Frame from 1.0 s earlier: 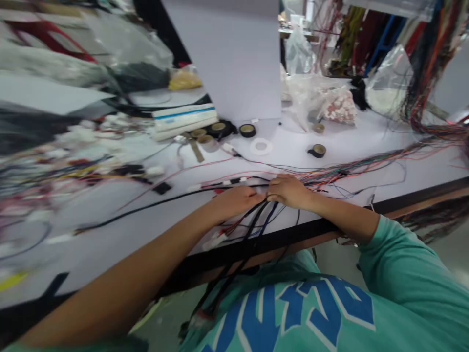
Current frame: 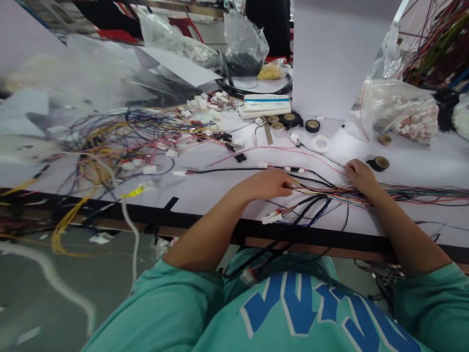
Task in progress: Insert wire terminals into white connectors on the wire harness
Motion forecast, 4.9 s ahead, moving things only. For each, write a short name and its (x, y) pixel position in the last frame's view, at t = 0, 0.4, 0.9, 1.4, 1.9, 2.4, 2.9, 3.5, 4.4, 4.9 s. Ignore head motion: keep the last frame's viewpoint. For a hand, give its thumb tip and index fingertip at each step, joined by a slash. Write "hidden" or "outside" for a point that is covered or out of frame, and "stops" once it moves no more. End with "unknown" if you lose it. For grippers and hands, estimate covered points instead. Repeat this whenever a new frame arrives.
wire harness with white connectors: (330, 193) (330, 191) (327, 192) (316, 191) (311, 194) stops
left hand: (290, 194)/(285, 197) (288, 183)/(290, 177) (286, 184)/(288, 176) (284, 185)/(289, 169) (281, 190)/(284, 176) (286, 185)/(283, 180) (281, 181)/(284, 176) (282, 188)/(283, 172) (282, 185)/(285, 173) (282, 182)/(284, 176)
right hand: (346, 169)/(345, 173) (335, 175)/(335, 168) (316, 148)/(311, 152) (295, 177)/(292, 181) (296, 187)/(294, 190) (288, 193)/(280, 182) (287, 189)/(276, 181) (286, 183)/(288, 194) (287, 183)/(288, 191) (287, 183)/(288, 188)

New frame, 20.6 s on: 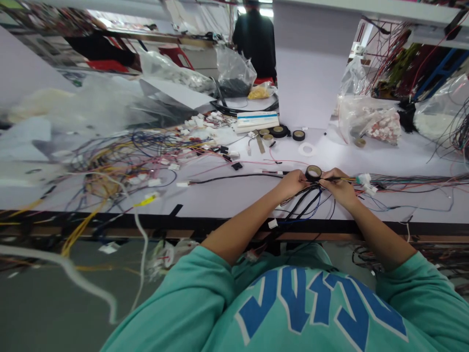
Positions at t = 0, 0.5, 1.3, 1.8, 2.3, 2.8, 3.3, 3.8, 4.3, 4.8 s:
wire harness with white connectors: (317, 185) (316, 186) (319, 185) (328, 190) (321, 189) (317, 192) (324, 188) (325, 188) (323, 187) (320, 185)
black tape roll: (314, 173) (310, 177) (310, 177) (329, 195) (325, 197) (321, 194) (330, 186) (329, 186) (328, 183) (326, 182)
left hand: (309, 185)/(306, 184) (315, 187)/(314, 176) (316, 183)/(307, 177) (328, 189)/(321, 190) (315, 187)/(317, 187) (318, 187)/(321, 190) (319, 187)/(324, 190) (322, 187)/(324, 191) (322, 183)/(321, 189) (316, 180)/(317, 188)
right hand: (319, 180)/(323, 183) (317, 182)/(322, 184) (315, 176)/(320, 180) (319, 176)/(321, 179) (308, 179)/(313, 183) (317, 196)/(312, 189) (331, 186)/(324, 185) (329, 187)/(323, 183) (325, 184)/(323, 184) (322, 181)/(324, 183)

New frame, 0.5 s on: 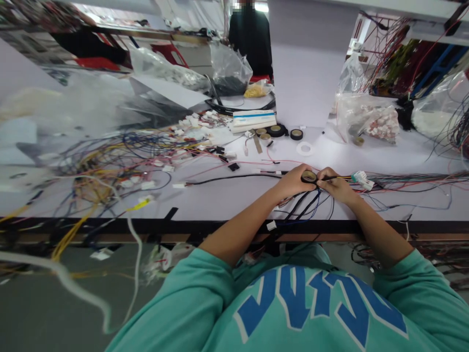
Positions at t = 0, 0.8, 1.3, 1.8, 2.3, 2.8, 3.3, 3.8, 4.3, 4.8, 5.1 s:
wire harness with white connectors: (315, 186) (318, 185) (327, 189) (321, 188) (316, 192) (323, 187) (324, 188) (322, 186) stops
black tape roll: (309, 177) (309, 176) (329, 194) (324, 196) (320, 194) (329, 185) stops
left hand: (314, 187)/(313, 176) (315, 183)/(306, 176) (327, 189)/(320, 190) (314, 187)/(316, 187) (317, 187)/(320, 190) (318, 187)/(323, 189) (321, 186)/(323, 191) (321, 183)/(320, 188) (315, 179)/(316, 188) stops
right hand: (316, 182)/(321, 183) (314, 175)/(319, 180) (318, 175)/(320, 179) (307, 178)/(312, 182) (316, 196)/(311, 189) (330, 185)/(323, 184) (328, 186)/(322, 183) (324, 183)/(322, 183) (321, 181)/(323, 183) (320, 180)/(324, 183) (322, 181)/(326, 186)

